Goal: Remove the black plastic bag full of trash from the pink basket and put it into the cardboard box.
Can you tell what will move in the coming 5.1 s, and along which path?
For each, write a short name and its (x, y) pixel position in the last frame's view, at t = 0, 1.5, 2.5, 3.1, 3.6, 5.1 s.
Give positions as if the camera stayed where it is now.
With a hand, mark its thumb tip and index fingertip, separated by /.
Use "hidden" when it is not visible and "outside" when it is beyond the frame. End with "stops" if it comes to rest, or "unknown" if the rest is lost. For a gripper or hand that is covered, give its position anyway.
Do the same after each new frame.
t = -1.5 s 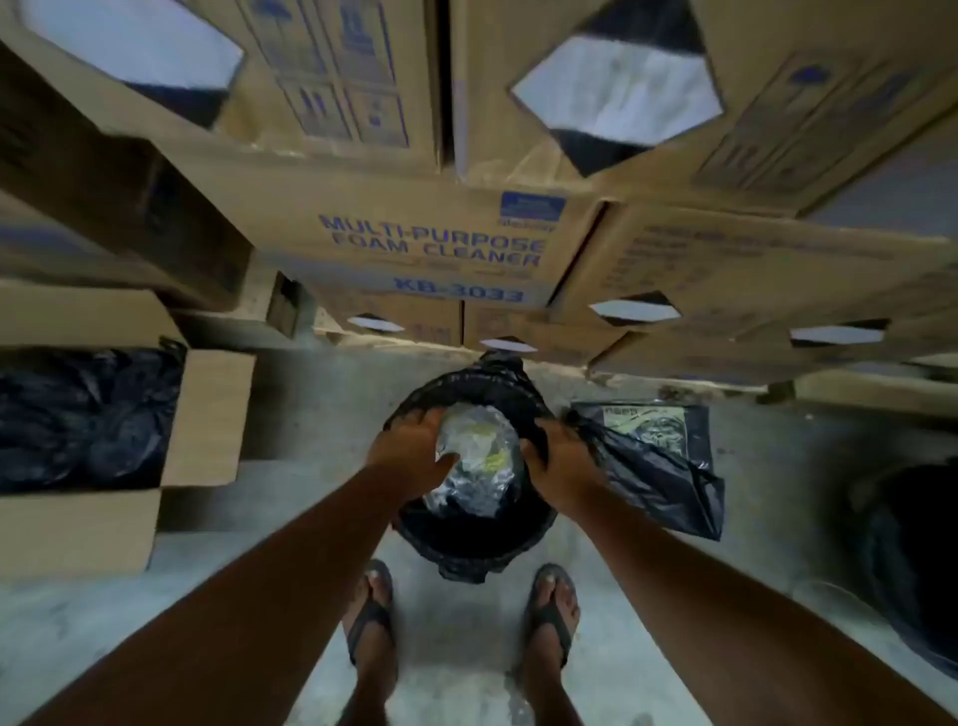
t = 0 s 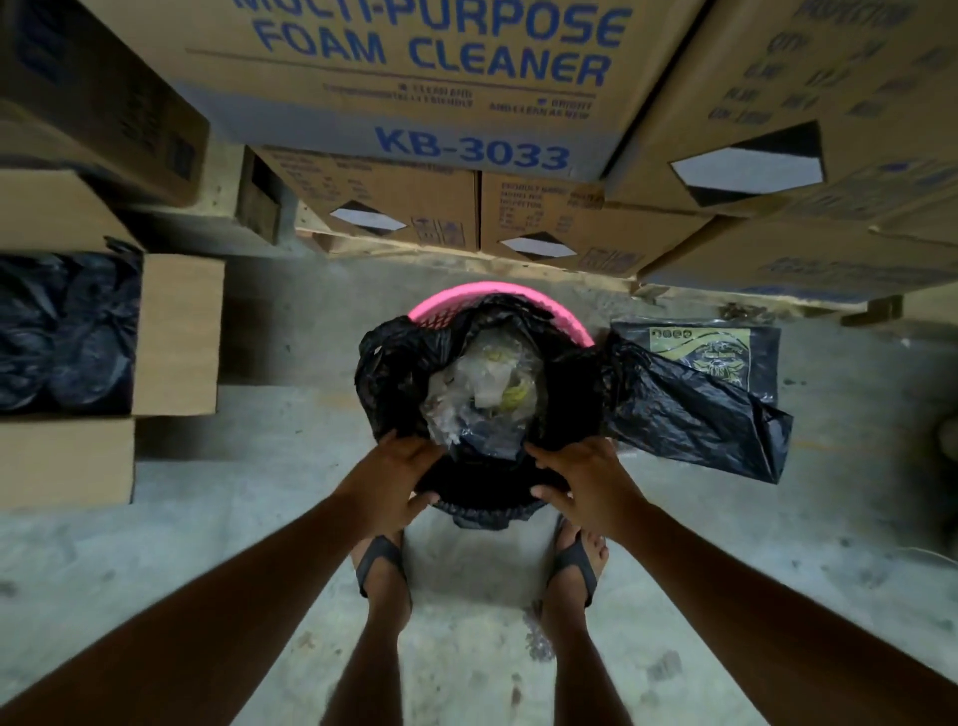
black plastic bag full of trash: (482, 407) (479, 421) (488, 413) (489, 384) (496, 379) (485, 386)
left hand: (432, 498)/(442, 452) (444, 457)/(447, 440) (449, 455)/(446, 397) (440, 336)/(456, 359) (443, 349)/(453, 347) (468, 368)/(467, 347)
right hand: (535, 487)/(528, 450) (525, 435)/(518, 419) (543, 436)/(552, 400) (544, 340)/(560, 344) (546, 360)/(539, 348) (501, 377)/(490, 361)

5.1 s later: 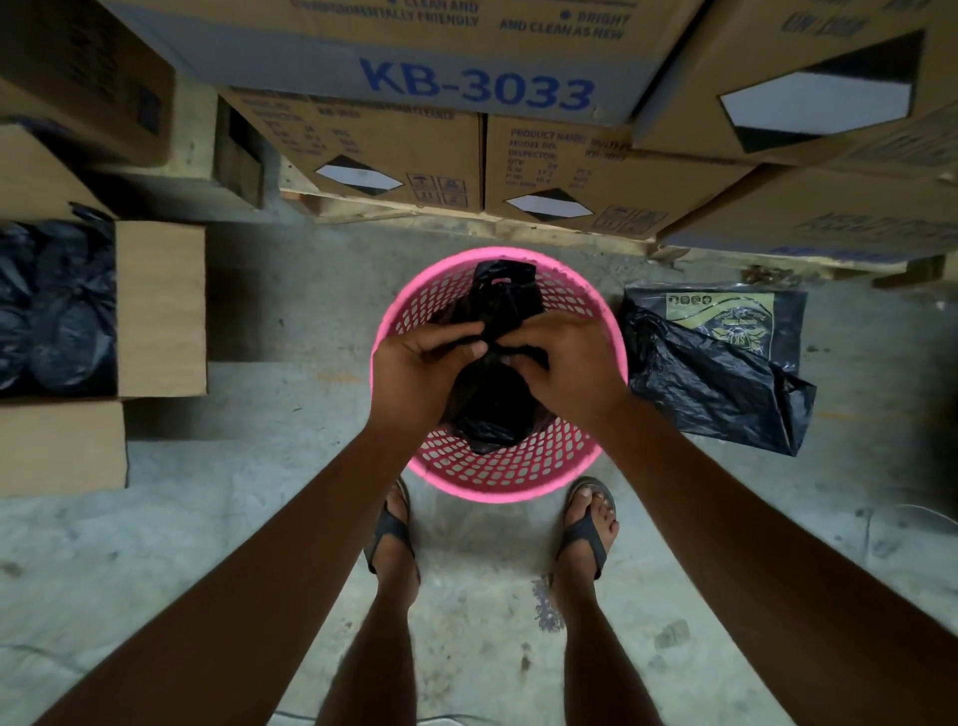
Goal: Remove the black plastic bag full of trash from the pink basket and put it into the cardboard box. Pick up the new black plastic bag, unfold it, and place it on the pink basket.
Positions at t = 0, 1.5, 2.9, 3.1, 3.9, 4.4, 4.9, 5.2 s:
black plastic bag full of trash: (495, 367) (485, 357) (97, 277) (49, 280) (12, 318) stops
new empty black plastic bag: (718, 386) (718, 386) (718, 386) (718, 386) (718, 386) (718, 386) (736, 395) (709, 382)
left hand: (477, 348)/(475, 324) (480, 370)/(475, 347) outside outside (127, 400)/(101, 348) (758, 438)/(745, 388) (698, 403)/(688, 370) (671, 412)/(652, 376)
right hand: (513, 356)/(501, 338) (490, 364)/(492, 338) outside outside (274, 339)/(270, 317) (850, 442)/(828, 429) (739, 441)/(746, 427) (709, 418)/(722, 409)

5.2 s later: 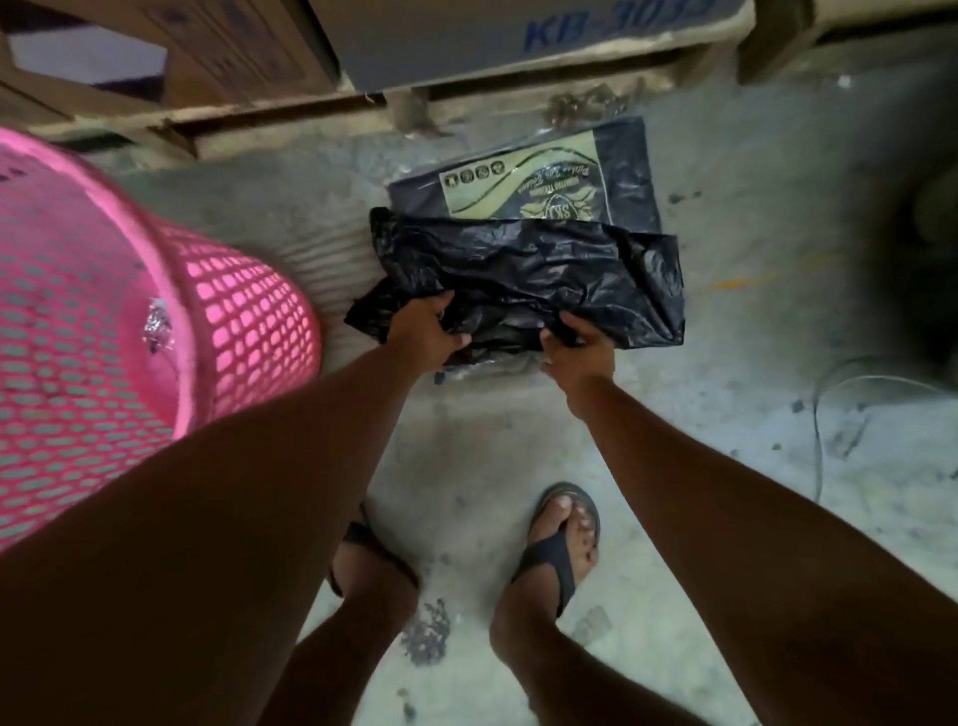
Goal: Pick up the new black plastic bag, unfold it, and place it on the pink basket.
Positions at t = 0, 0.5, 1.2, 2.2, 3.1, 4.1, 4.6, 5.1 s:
new empty black plastic bag: (524, 284) (513, 312) outside outside outside outside outside outside
left hand: (471, 342)/(445, 297) (431, 347)/(387, 245) outside outside outside outside outside outside
right hand: (539, 334)/(554, 317) (582, 345)/(595, 293) outside (10, 383)/(25, 344) outside (18, 364)/outside (27, 298)/outside outside

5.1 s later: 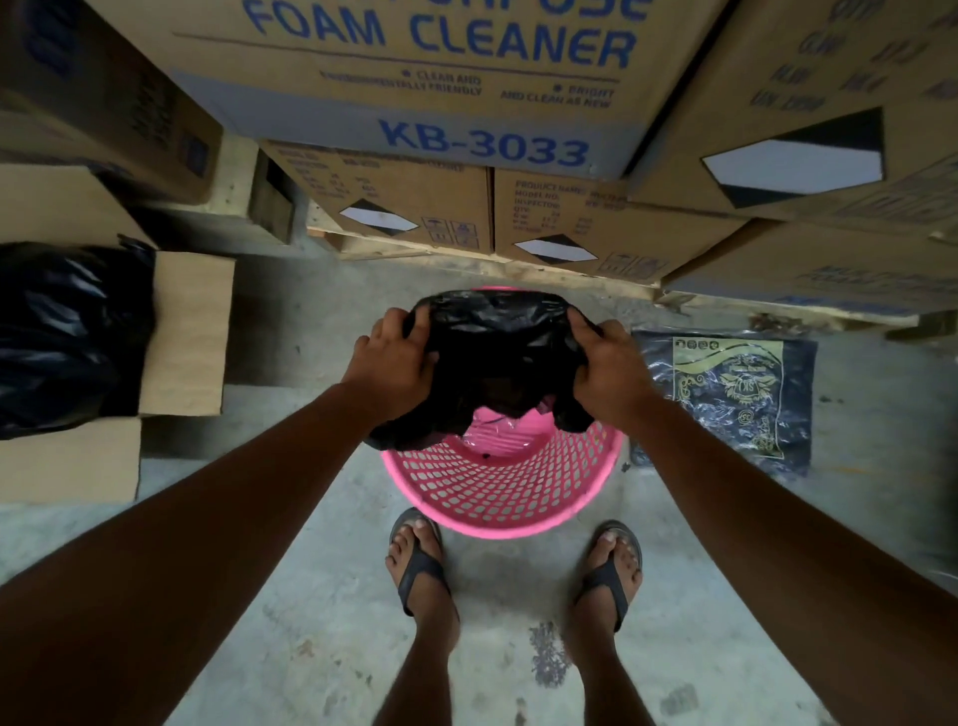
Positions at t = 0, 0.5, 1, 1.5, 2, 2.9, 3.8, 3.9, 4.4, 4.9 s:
new empty black plastic bag: (494, 356) (489, 339) (499, 339) (497, 368) (495, 368) (496, 400) (495, 369) (496, 371) (502, 369) (509, 374)
left hand: (435, 355)/(422, 306) (426, 317)/(416, 318) (450, 378)/(425, 310) (451, 435)/(404, 357) (442, 466)/(420, 383) (397, 519)/(417, 514) (430, 510)/(438, 496) (427, 529)/(441, 502) (441, 528)/(442, 504) (454, 528)/(464, 497)
right hand: (580, 366)/(576, 310) (565, 346)/(561, 317) (601, 359)/(593, 321) (563, 399)/(624, 350) (587, 440)/(601, 383) (598, 520)/(601, 478) (613, 466)/(609, 466) (613, 470)/(610, 468) (602, 495)/(615, 471) (566, 500)/(562, 484)

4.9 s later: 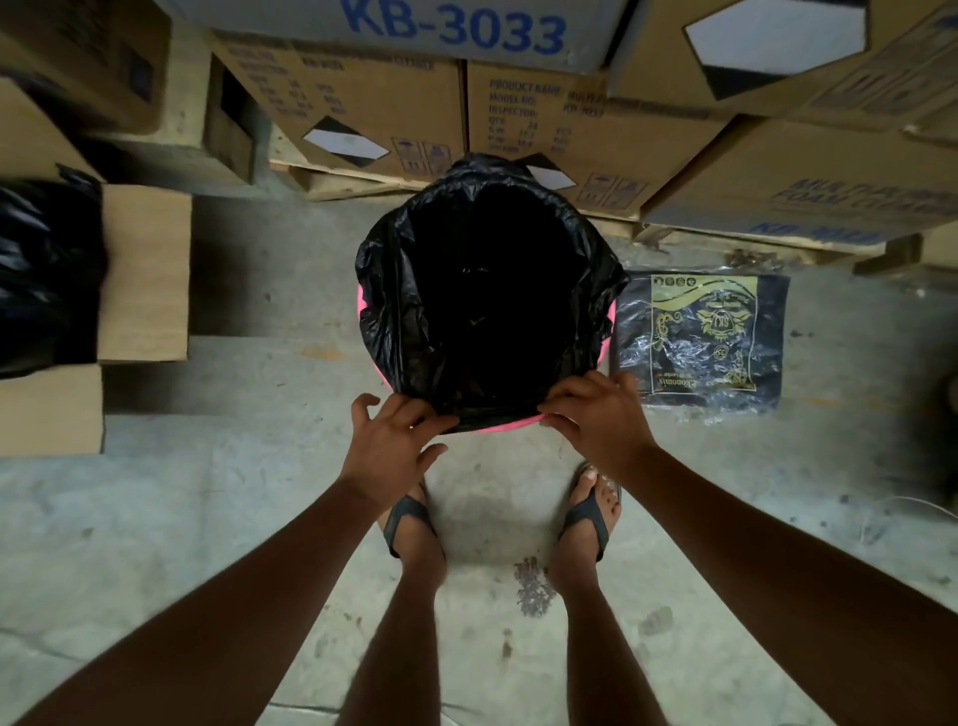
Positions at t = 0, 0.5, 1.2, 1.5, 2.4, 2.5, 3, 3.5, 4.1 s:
left hand: (437, 451)/(446, 421) (406, 470)/(437, 437) (423, 312)/(400, 266) (366, 270)/(367, 237) (400, 339)/(375, 290) (404, 349)/(374, 298) (408, 362)/(375, 303) (430, 361)/(387, 303) (452, 362)/(438, 304)
right hand: (548, 419)/(543, 405) (573, 443)/(558, 433) (571, 303)/(587, 275) (618, 276)/(601, 250) (578, 340)/(592, 315) (597, 337)/(600, 312) (635, 346)/(621, 332) (560, 333)/(615, 289) (513, 356)/(523, 301)

